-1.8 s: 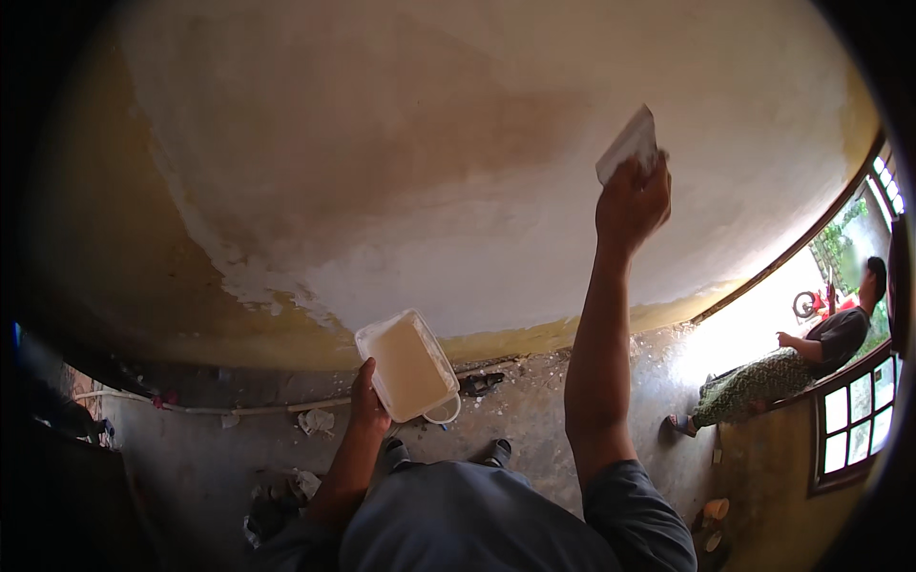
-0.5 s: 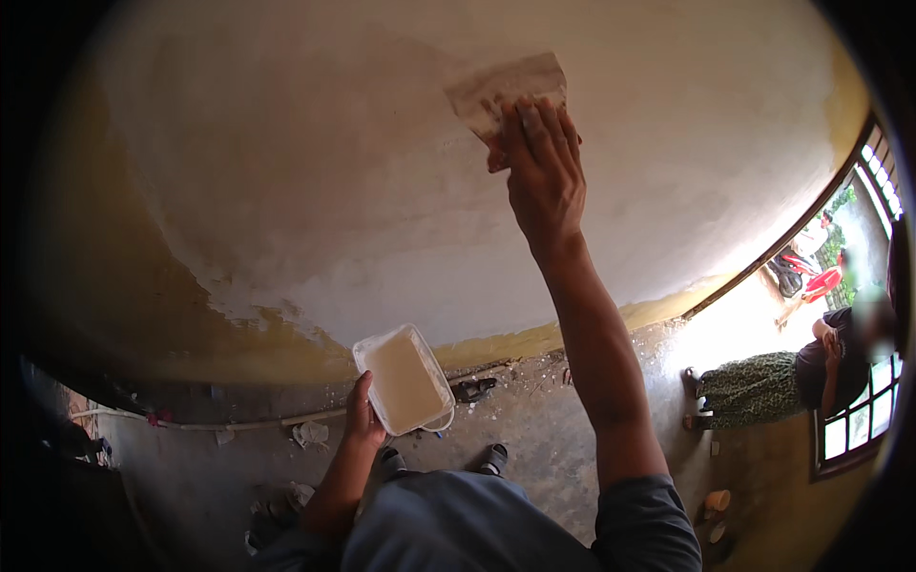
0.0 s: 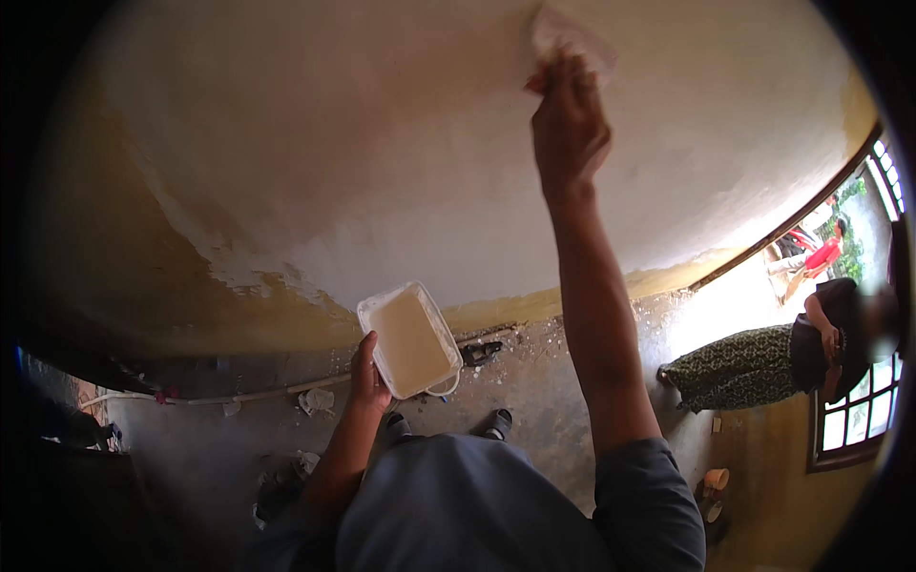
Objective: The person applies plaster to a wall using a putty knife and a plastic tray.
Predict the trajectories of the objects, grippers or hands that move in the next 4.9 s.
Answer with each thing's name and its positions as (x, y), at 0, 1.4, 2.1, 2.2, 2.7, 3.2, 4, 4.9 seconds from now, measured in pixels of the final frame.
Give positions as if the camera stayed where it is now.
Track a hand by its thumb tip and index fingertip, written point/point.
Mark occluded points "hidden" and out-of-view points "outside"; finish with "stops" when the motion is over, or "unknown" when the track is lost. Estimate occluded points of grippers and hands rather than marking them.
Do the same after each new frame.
white rectangular plastic tray: (409, 340) (393, 349) (384, 357) (388, 355) (399, 352) (418, 347) (445, 328) (418, 320)
wide plaster-covered red putty knife: (571, 46) (475, 209) (425, 177) (446, 250) (474, 259) (504, 269) (453, 324) (541, 225)
left hand: (373, 335)/(389, 327) (357, 345)/(377, 335) (346, 355)/(366, 343) (350, 352)/(369, 341) (361, 348)/(380, 336) (382, 337)/(401, 330) (418, 313)/(433, 307) (379, 310)/(395, 303)
right hand: (552, 76)/(566, 54) (462, 240)/(461, 215) (402, 213)/(401, 186) (434, 282)/(431, 260) (532, 54)/(534, 30) (517, 278)/(519, 269) (457, 319)/(462, 296) (559, 238)/(551, 234)

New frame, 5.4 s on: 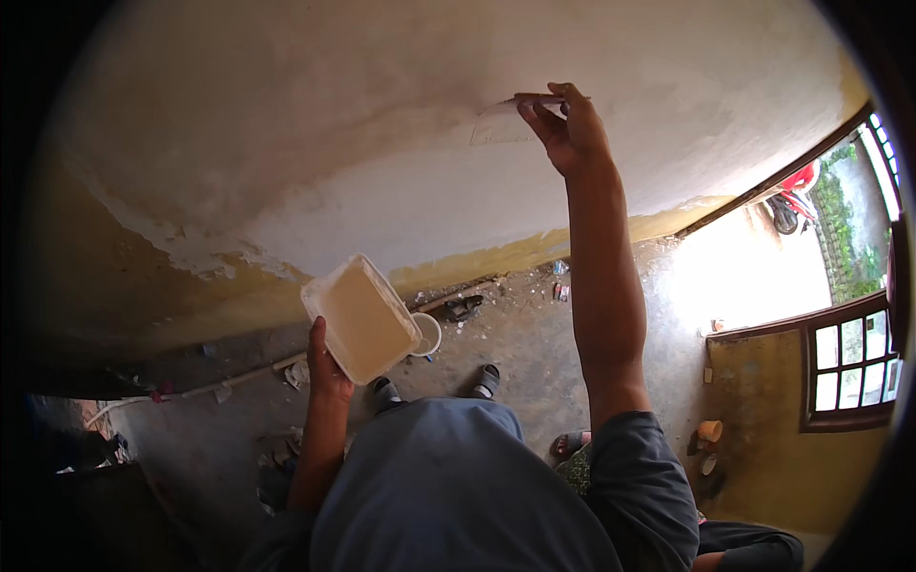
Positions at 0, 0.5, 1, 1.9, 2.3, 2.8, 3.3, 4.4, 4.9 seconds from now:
wide plaster-covered red putty knife: (535, 100) (586, 50) (500, 171) (556, 128) (541, 127) (621, 60) (537, 62) (424, 100) (529, 135)
right hand: (556, 87)/(550, 90) (621, 70)/(613, 66) (517, 173)/(512, 170) (570, 150)/(564, 133) (558, 114)/(557, 120) (650, 82)/(631, 87) (521, 102)/(536, 66) (447, 144)/(442, 117) (530, 159)/(535, 138)

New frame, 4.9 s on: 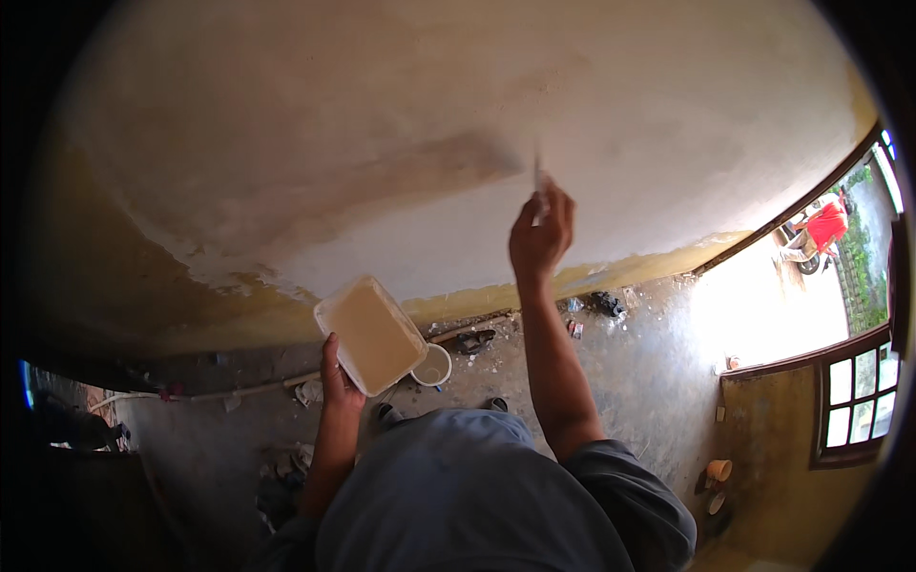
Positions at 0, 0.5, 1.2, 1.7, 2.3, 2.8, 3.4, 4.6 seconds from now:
white rectangular plastic tray: (371, 335) (377, 334) (406, 328) (399, 328) (400, 319) (387, 325) (374, 338) (385, 349)
wide plaster-covered red putty knife: (540, 174) (603, 187) (432, 294) (393, 321) (424, 286) (568, 202) (614, 112) (593, 157)
left hand: (331, 334)/(349, 320) (338, 332)/(355, 320) (366, 320)/(385, 316) (367, 322)/(383, 314) (359, 314)/(375, 306) (349, 321)/(367, 307) (334, 336)/(355, 322) (346, 347)/(367, 331)
right hand: (540, 198)/(545, 177) (577, 197)/(594, 184) (445, 277)/(450, 241) (405, 319)/(407, 286) (448, 280)/(450, 271) (590, 217)/(583, 213) (645, 111)/(638, 112) (621, 148)/(614, 152)

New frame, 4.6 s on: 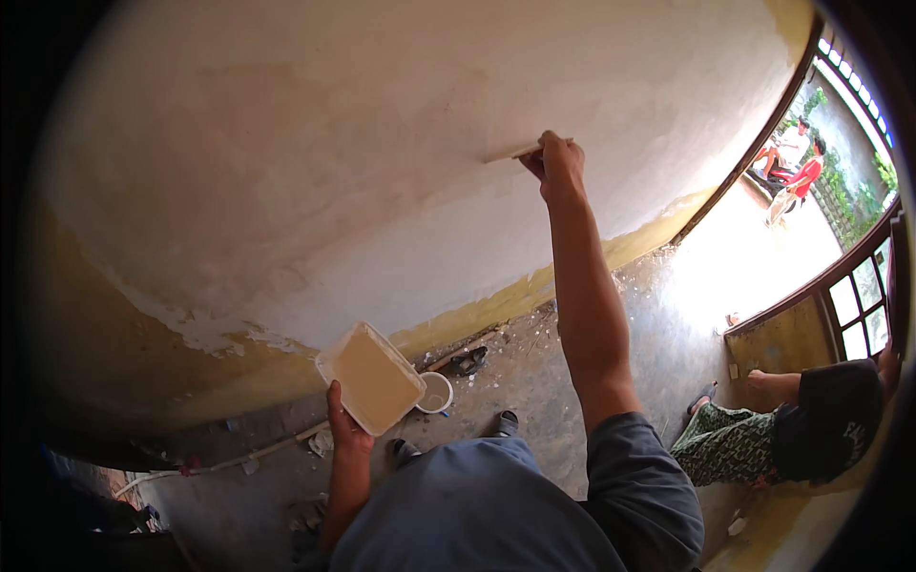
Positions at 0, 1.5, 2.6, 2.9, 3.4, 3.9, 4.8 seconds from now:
white rectangular plastic tray: (371, 379) (369, 379) (364, 382) (358, 384) (367, 380) (376, 374) (393, 356)
wide plaster-covered red putty knife: (518, 152) (550, 116) (365, 237) (513, 125) (488, 102) (522, 154) (403, 330)
left hand: (333, 383)/(351, 366) (331, 384)/(350, 366) (327, 387)/(345, 370) (322, 389)/(338, 371) (329, 385)/(346, 368) (340, 377)/(357, 362) (357, 358)/(373, 347)
right hand: (542, 136)/(537, 141) (547, 137)/(555, 119) (385, 251)/(375, 233) (487, 159)/(490, 128) (485, 143)/(471, 112) (517, 170)/(523, 160) (406, 308)/(405, 273)

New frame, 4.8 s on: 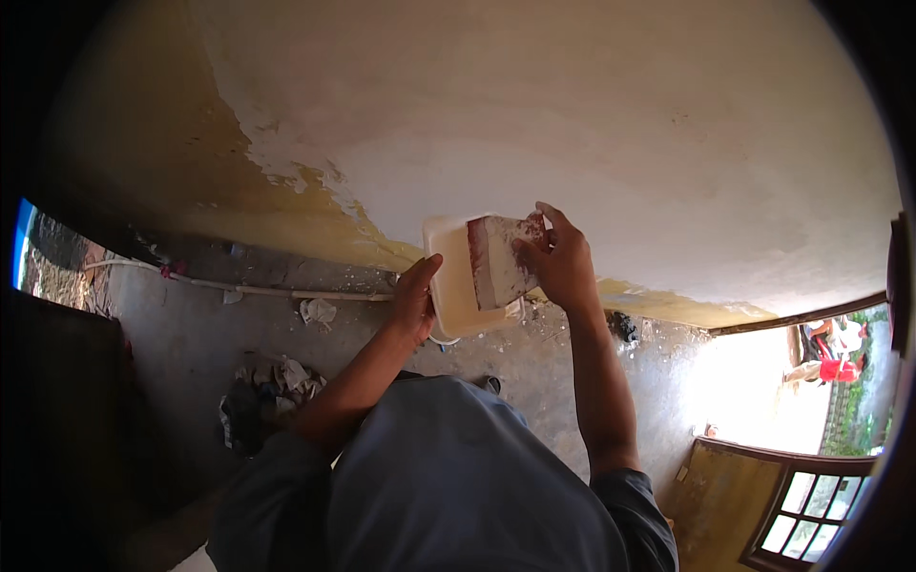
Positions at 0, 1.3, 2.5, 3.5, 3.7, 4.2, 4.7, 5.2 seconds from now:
white rectangular plastic tray: (471, 276) (500, 258) (429, 283) (433, 282) (436, 285) (431, 285) (440, 286) (444, 286)
wide plaster-covered red putty knife: (505, 259) (603, 219) (698, 82) (668, 61) (686, 75) (718, 104) (787, 88) (694, 150)
left hand: (436, 259)/(452, 256) (466, 232)/(482, 233) (390, 270)/(410, 260) (396, 268)/(416, 260) (397, 269)/(417, 264) (394, 271)/(411, 264) (403, 271)/(419, 262) (407, 269)/(424, 267)
right hand: (523, 240)/(538, 206) (632, 229)/(643, 220) (728, 86)/(734, 102) (699, 60)/(711, 77) (777, 24)/(782, 54) (737, 103)/(744, 118) (813, 61)/(819, 89) unknown

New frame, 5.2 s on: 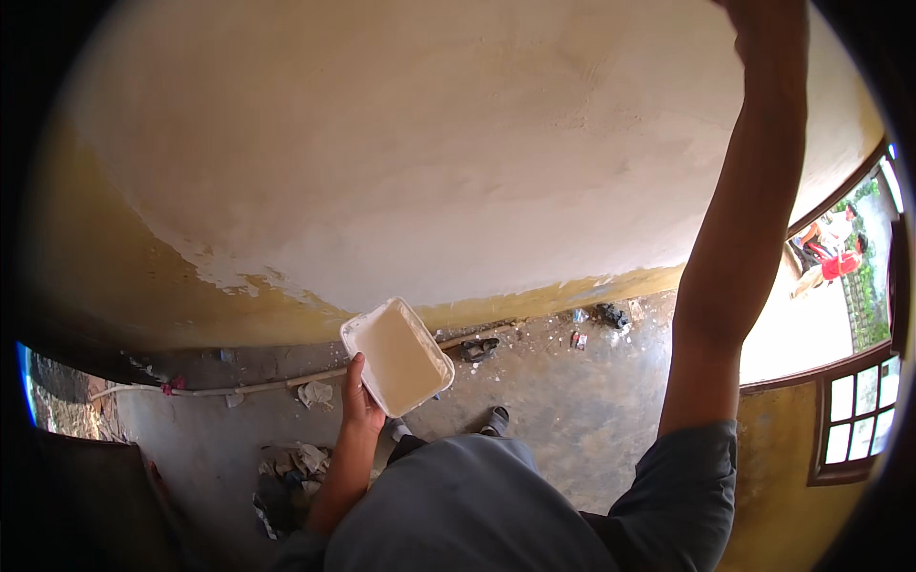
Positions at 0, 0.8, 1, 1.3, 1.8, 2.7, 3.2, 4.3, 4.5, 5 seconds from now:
white rectangular plastic tray: (398, 357) (410, 350) (414, 349) (423, 347) (417, 343) (407, 343) (388, 317) (385, 344) stops
wide plaster-covered red putty knife: (576, 162) (442, 332) (429, 346) (418, 348) (420, 341) (426, 325) (428, 276) (500, 39) outside (457, 20)
left hand: (358, 354)/(376, 344) (374, 346)/(392, 340) (378, 343)/(396, 338) (386, 345)/(400, 340) (382, 337)/(395, 330) (369, 338)/(384, 331) (344, 311)/(368, 302) (343, 345)/(361, 331) stops
right hand: outside (446, 313)/(455, 300) (436, 323)/(442, 304) (421, 328)/(430, 317) (424, 319)/(430, 306) (439, 305)/(437, 295) (489, 291)/(457, 257) unknown

